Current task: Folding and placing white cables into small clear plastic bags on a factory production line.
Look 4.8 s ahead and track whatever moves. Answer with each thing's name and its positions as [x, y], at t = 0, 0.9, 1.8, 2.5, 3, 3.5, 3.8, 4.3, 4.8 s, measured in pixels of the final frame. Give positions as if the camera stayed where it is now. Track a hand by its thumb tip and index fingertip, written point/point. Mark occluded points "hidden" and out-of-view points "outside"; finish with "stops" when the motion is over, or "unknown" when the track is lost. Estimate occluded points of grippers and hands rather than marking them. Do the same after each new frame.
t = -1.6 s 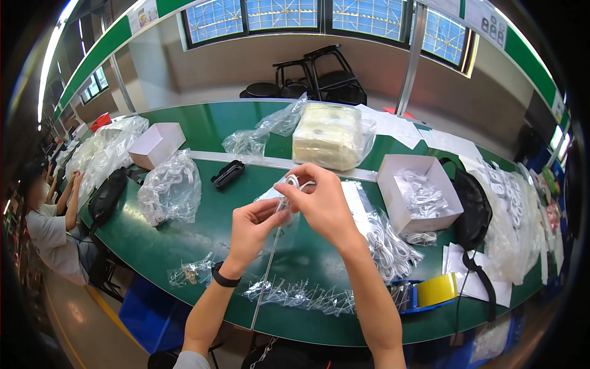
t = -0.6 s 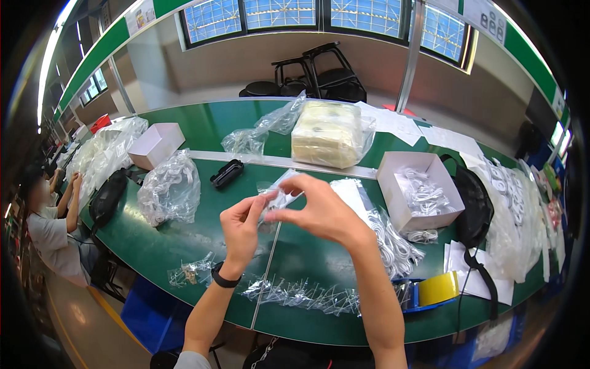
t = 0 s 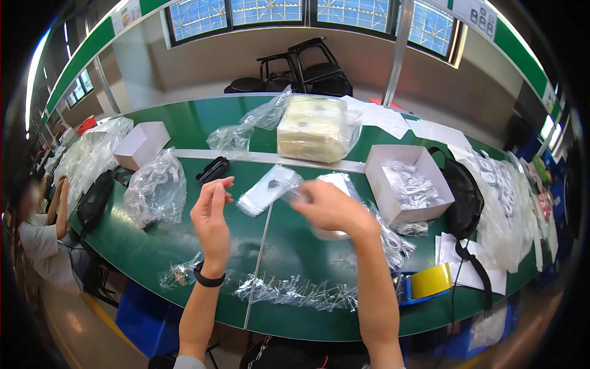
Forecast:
coiled white cable: [309, 198] [339, 246] stops
small clear plastic bag: [300, 196] [331, 242] stops
coiled white cable: hidden hidden [149, 204] [241, 196] [215, 186] [207, 189] [241, 164] [275, 147] [304, 146]
small clear plastic bag: hidden hidden [263, 191] [262, 185] [245, 181] [202, 164] [187, 163] [194, 160] [264, 189]
stack of small plastic bags: [268, 190] [269, 190] [273, 187] [273, 203] stops
left hand: [221, 186]/[232, 181] [161, 201]/[159, 194] [151, 203]/[156, 202] [268, 202]/[249, 172] [240, 175]/[240, 174] [192, 159]/[197, 158] [179, 168]/[188, 157] [197, 171]/[200, 161] [262, 197]/[267, 190]
right hand: [298, 203]/[306, 201] [253, 215]/[260, 202] [264, 189]/[268, 190] [266, 172]/[266, 181] [256, 163]/[251, 175] [217, 197]/[224, 189] [237, 169]/[248, 168] [267, 148]/[279, 150] [297, 145]/[300, 147]

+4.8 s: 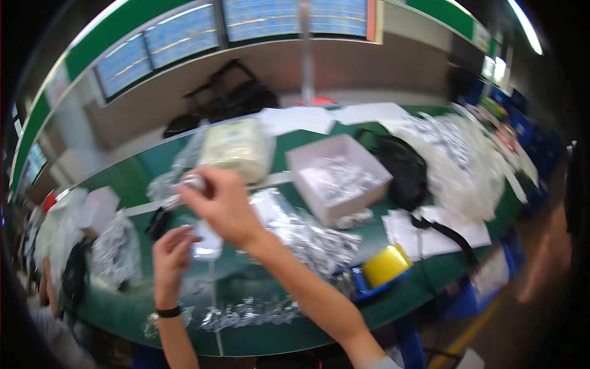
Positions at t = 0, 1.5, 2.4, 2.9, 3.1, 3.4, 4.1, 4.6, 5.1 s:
coiled white cable: [187, 187] [181, 215] [180, 256] [184, 239] [195, 248] [175, 237] [261, 199] hidden hidden
small clear plastic bag: [184, 231] [174, 235] [180, 262] [183, 236] [192, 245] [173, 235] [257, 194] hidden hidden
stack of small plastic bags: [207, 240] [207, 240] [207, 240] [207, 240] [207, 240] [207, 240] [207, 240] [207, 240] [199, 231]
left hand: [185, 239]/[188, 230] [164, 238]/[184, 242] [173, 241]/[189, 234] [168, 238]/[167, 227] [164, 237]/[165, 226] [178, 237]/[176, 223] [174, 233]/[185, 230] [135, 267]/[136, 270] [118, 255]/[107, 240]
right hand: [179, 190]/[186, 189] [185, 195]/[183, 198] [177, 237]/[180, 224] [172, 245]/[177, 236] [175, 226]/[172, 228] [174, 227]/[177, 228] [240, 161]/[241, 165] [221, 223]/[225, 205] [207, 247]/[210, 244]

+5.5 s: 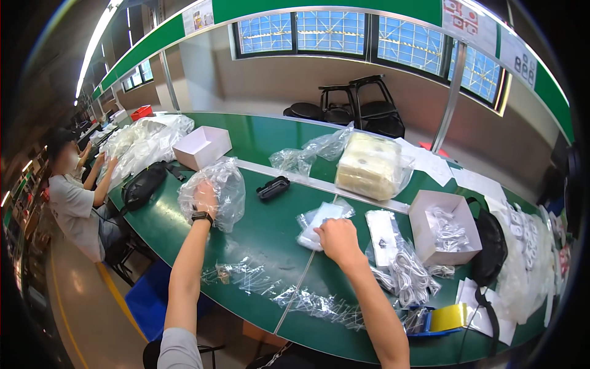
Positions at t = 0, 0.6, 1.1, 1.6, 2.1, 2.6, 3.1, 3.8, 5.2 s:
coiled white cable: hidden [213, 202] [241, 237] [310, 224] [306, 206] [306, 199] [291, 200] [314, 212] [347, 196]
small clear plastic bag: hidden [326, 220] [326, 205] [332, 211] [337, 198] [321, 213] [322, 207] [322, 249] [304, 239]
stack of small plastic bags: [321, 225] [322, 229] [330, 230] [341, 232] stops
left hand: [210, 191]/[207, 185] [216, 211]/[216, 200] [260, 246]/[243, 247] [318, 230]/[314, 226] [324, 207]/[323, 203] [317, 198]/[318, 198] [313, 200]/[312, 198] [324, 215]/[321, 214] [319, 207]/[321, 207]
right hand: [317, 231]/[325, 234] [318, 235]/[324, 234] [335, 203]/[334, 206] [346, 193]/[342, 194] [351, 186]/[345, 190] [332, 195]/[339, 188] [335, 197]/[328, 198] [319, 218]/[323, 204] [356, 190]/[360, 187]

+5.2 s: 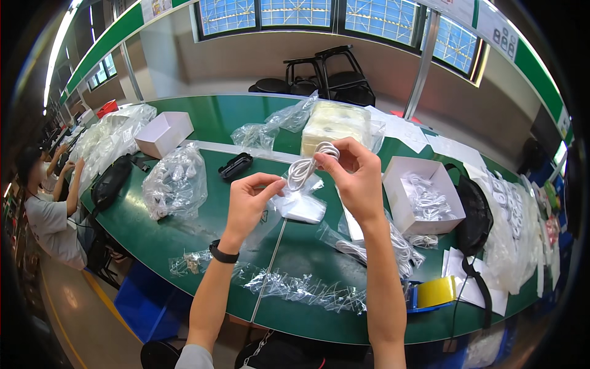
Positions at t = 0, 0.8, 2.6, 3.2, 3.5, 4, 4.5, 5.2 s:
coiled white cable: [309, 165] [304, 175] [302, 200] [299, 195] [296, 207] [287, 198] [290, 206] [297, 195]
small clear plastic bag: [267, 217] [282, 202] [289, 238] [290, 224] [291, 233] [291, 212] [292, 213] [299, 187]
left hand: [280, 180]/[283, 181] [281, 184]/[287, 173] [297, 196]/[307, 192] [302, 198]/[308, 192] [302, 197]/[308, 192] [290, 185]/[295, 176] [292, 190]/[292, 171] [297, 191]/[303, 179]
right hand: [318, 158]/[323, 155] [309, 167]/[315, 160] [307, 180]/[303, 171] [310, 178]/[309, 170] [304, 186]/[299, 178] [303, 180]/[305, 182] [298, 181]/[302, 181] [309, 163]/[310, 162]

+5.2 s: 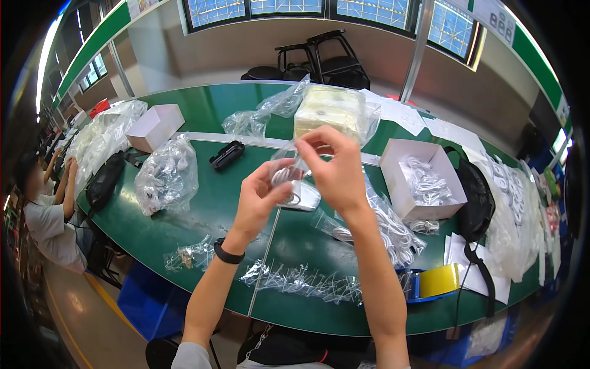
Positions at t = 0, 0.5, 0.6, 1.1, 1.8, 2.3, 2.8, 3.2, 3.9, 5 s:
coiled white cable: [288, 182] [286, 186] [287, 187] [355, 216] hidden hidden hidden hidden hidden hidden
small clear plastic bag: [289, 173] [289, 194] [288, 192] [353, 218] hidden hidden hidden hidden hidden hidden
small clear plastic bag: hidden hidden hidden hidden hidden hidden hidden hidden [285, 178] [274, 187]
stack of small plastic bags: [302, 196] [302, 196] [302, 196] [302, 196] [281, 192] [276, 193] [284, 193] [287, 171] [283, 227] [283, 227]
left hand: [288, 178]/[295, 165] [289, 182]/[289, 173] [289, 182]/[289, 172] [193, 176]/[197, 169] [174, 193]/[170, 186] [162, 190]/[161, 181] [164, 190]/[160, 184] [164, 190]/[160, 182] [155, 187]/[156, 180] [219, 219]/[204, 219]
right hand: [299, 147]/[301, 145] [291, 174]/[290, 170] [290, 172]/[288, 166] [348, 205]/[353, 201] [291, 205]/[290, 198] [287, 202]/[292, 196] [291, 208]/[293, 197] [292, 184]/[292, 178] [280, 180]/[287, 174] [268, 187]/[272, 189]

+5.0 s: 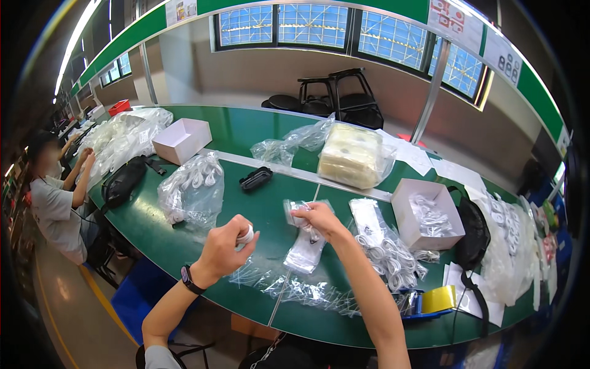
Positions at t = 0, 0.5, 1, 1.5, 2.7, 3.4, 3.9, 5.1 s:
coiled white cable: [245, 234] [261, 228] [262, 213] [291, 190] [313, 186] [333, 178] stops
small clear plastic bag: [298, 212] [292, 212] [300, 206] [323, 192] [273, 159] [290, 196] [275, 222] [301, 211]
left hand: [254, 235]/[242, 233] [273, 230]/[263, 227] [277, 212]/[267, 210] [315, 189]/[312, 183] [261, 154]/[263, 151] [292, 181]/[296, 183] [282, 178]/[295, 191] [300, 203]/[299, 206]
right hand: [293, 212]/[295, 214] [300, 205]/[293, 209] [309, 199]/[308, 198] [337, 179]/[332, 176] [321, 184]/[320, 186] [344, 184]/[344, 171] [342, 182]/[342, 171] [345, 172]/[344, 168]

